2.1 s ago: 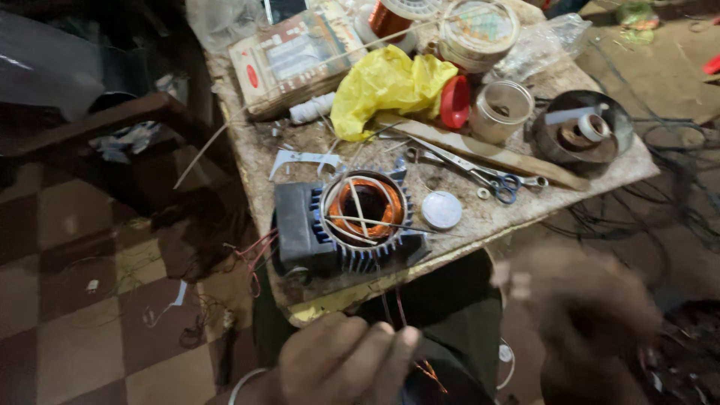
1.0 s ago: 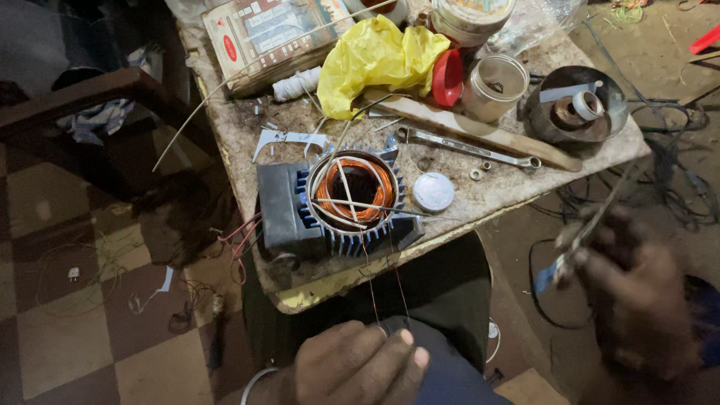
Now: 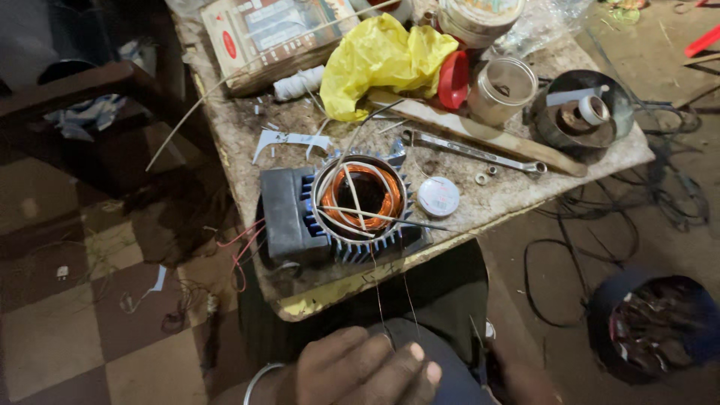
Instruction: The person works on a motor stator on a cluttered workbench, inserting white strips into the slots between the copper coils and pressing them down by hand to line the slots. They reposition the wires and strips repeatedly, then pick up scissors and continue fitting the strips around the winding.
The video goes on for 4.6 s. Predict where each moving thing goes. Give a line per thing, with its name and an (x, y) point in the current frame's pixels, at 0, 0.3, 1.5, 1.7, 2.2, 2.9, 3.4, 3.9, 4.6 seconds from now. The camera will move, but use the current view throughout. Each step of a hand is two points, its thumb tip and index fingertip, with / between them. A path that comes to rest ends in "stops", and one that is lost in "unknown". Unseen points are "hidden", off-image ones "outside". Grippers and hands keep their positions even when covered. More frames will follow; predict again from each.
blue-handled scissors: (481, 354) (480, 349) (456, 286) (451, 335) (440, 318) (455, 349) (448, 287) (458, 323) (502, 308)
thin copper lead wire: (378, 298) (374, 312) (370, 330) (368, 330) (370, 337) (368, 314) (367, 312) (369, 308) (408, 310)
thin copper lead wire: (409, 298) (401, 309) (397, 329) (385, 324) (400, 340) (396, 312) (411, 319) (403, 312) (412, 323)
left hand: (423, 354)/(429, 365) (414, 373)/(416, 382) (409, 400)/outside outside outside/(390, 404) outside (399, 390)/(387, 400) (381, 401)/(384, 383) outside
right hand: (483, 339)/(492, 323) (512, 316)/(507, 308) (421, 310)/(447, 292) (428, 320)/(445, 306) (420, 317)/(443, 295) (422, 327)/(448, 313) (423, 300)/(449, 286) (428, 295)/(439, 286) (492, 313)/(498, 276)

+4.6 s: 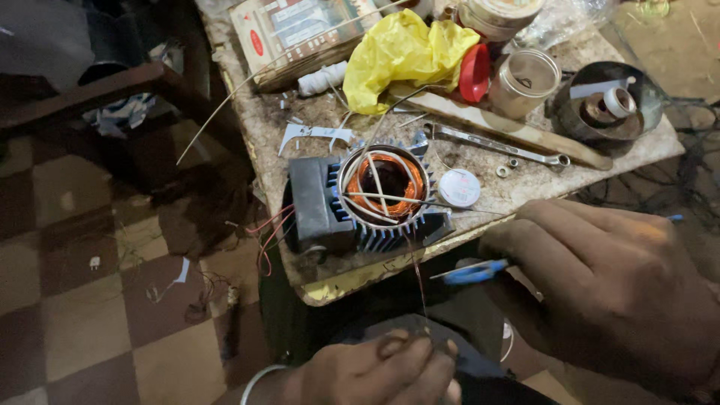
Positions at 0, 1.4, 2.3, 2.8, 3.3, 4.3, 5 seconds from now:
blue-handled scissors: (501, 266) (464, 297) (426, 300) (413, 332) (424, 239) (506, 269) (474, 254)
thin copper lead wire: (420, 283) (418, 287) (413, 286) (410, 290) (401, 294) (407, 248) (426, 257)
thin copper lead wire: (423, 292) (420, 303) (416, 293) (415, 307) (408, 308) (416, 248) (436, 257)
left hand: (422, 369)/(441, 373) (422, 355)/(414, 355) (399, 356)/(371, 369) (387, 357)/(369, 383) (387, 348)/(363, 370) (412, 301)/(395, 293) (425, 321)/(414, 315)
right hand: (496, 281)/(502, 247) (463, 287)/(464, 265) (457, 280)/(467, 274) (417, 304)/(435, 282) (431, 274)/(454, 247) (486, 257)/(503, 233) (498, 242)/(506, 225)

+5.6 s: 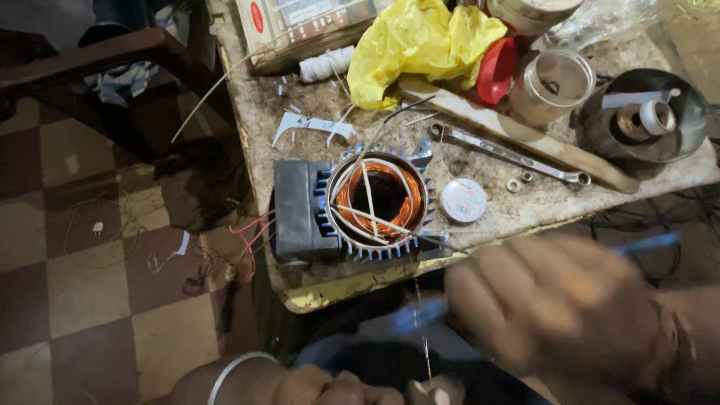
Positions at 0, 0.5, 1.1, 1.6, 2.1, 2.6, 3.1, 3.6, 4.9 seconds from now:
blue-handled scissors: (443, 308) (545, 305) hidden hidden hidden (431, 328) (435, 330) (466, 356) (406, 388)
thin copper lead wire: (417, 301) (338, 333) (338, 333) (338, 333) (338, 333) (338, 333) (338, 333) (338, 333) (322, 378)
thin copper lead wire: (421, 309) (363, 305) stops
left hand: (391, 369)/(391, 364) (375, 363)/(384, 352) (237, 300)/(228, 303) (76, 208)/(78, 208) unknown
right hand: (477, 303)/(485, 289) (481, 287)/(496, 272) (319, 309)/(325, 297) (316, 303)/(323, 289) (386, 309)/(392, 288) (424, 352)/(432, 322) (434, 352)/(443, 326) (464, 375)/(471, 364) (361, 399)/(399, 395)

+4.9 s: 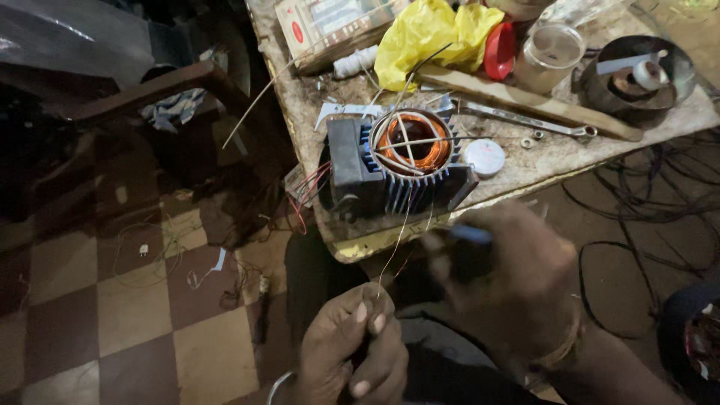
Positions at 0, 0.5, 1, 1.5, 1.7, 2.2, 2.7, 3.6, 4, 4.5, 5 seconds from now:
blue-handled scissors: (468, 239) (579, 155) (467, 46) (456, 12) (482, 47) stops
thin copper lead wire: (396, 245) (417, 221) (442, 126) outside (465, 29) (444, 90) (429, 135) (455, 103) (467, 112) (467, 116) (460, 111)
black lead wire with white sleeve: (422, 142) (422, 142) (422, 142) (420, 132) (419, 129) (417, 119) (430, 127) (442, 145) (445, 152) (450, 158) (450, 158)
left hand: (356, 304)/(374, 325) (367, 317)/(368, 323) (340, 37)/(337, 3) outside (428, 49)/(431, 25) (393, 76)/(393, 57) (392, 83)/(399, 44) (423, 92)/(421, 74) (432, 99)/(432, 80) (443, 102)/(438, 83) (438, 104)/(434, 86)
right hand: (433, 243)/(466, 226) (549, 160)/(558, 154) (478, 55)/(465, 24) (466, 31)/outside (497, 44)/(490, 19) (419, 160)/(401, 130) (430, 156)/(409, 129) (484, 107)/(482, 75) (495, 128)/(486, 79) (490, 132)/(485, 87) (480, 108)/(476, 78)

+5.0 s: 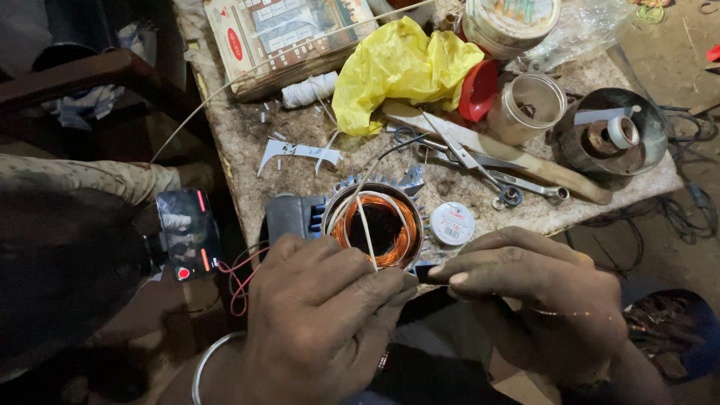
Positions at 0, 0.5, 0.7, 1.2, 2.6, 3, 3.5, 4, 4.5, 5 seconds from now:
thin copper lead wire: (433, 286) (425, 270) (417, 268) (410, 291) (414, 276) (406, 281) (408, 265) (400, 253) (392, 256) (395, 273)
black lead wire with white sleeve: (416, 286) (415, 286) (411, 281) (405, 279) (407, 272) (398, 257) (395, 245) (391, 253) (380, 256) (376, 266)
left hand: (407, 295)/(403, 281) (408, 295)/(399, 279) (403, 287)/(396, 276) (396, 281)/(389, 267) (398, 273)/(391, 257) (390, 265)/(386, 248) (389, 260)/(377, 248) (391, 260)/(377, 251) (383, 256)/(371, 253) (376, 273)/(368, 256)
right hand: (459, 298)/(458, 277) (448, 264)/(446, 246) (439, 271)/(432, 250) (429, 312)/(427, 288) (438, 284)/(434, 265) (438, 300)/(434, 279) (436, 301)/(426, 267) (436, 257)/(421, 226) (426, 264)/(416, 231) (419, 290)/(406, 264)

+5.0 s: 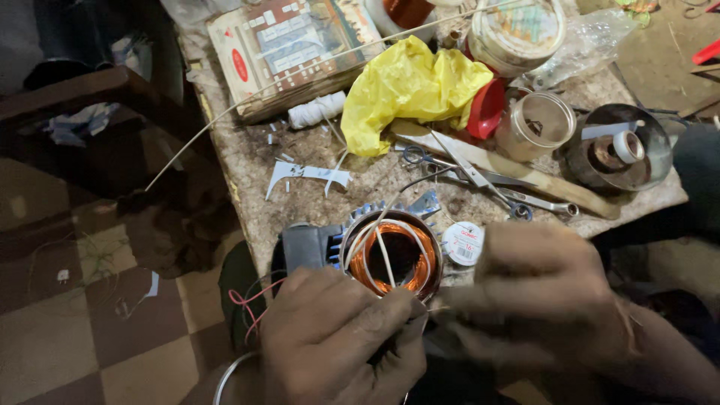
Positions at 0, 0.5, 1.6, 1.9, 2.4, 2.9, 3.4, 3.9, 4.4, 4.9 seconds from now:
thin copper lead wire: (432, 311) (432, 324) (431, 328) (430, 315) (437, 332) (431, 308) (425, 313) (433, 326) (435, 308) (435, 324)
left hand: (413, 310)/(409, 297) (417, 317)/(413, 297) (413, 329)/(413, 303) (412, 326)/(413, 308) (426, 319)/(413, 313) (417, 320)/(415, 304) (411, 324)/(414, 302) (408, 323)/(413, 305) (418, 319)/(417, 305) (424, 307)/(422, 305)
right hand: (453, 324)/(442, 300) (453, 339)/(454, 322) (455, 348)/(446, 331) (452, 317)/(445, 294) (459, 346)/(458, 330) (456, 324)/(458, 304) (447, 316)/(445, 291) (454, 335)/(447, 319) (477, 320)/(469, 290) (456, 334)/(461, 318)

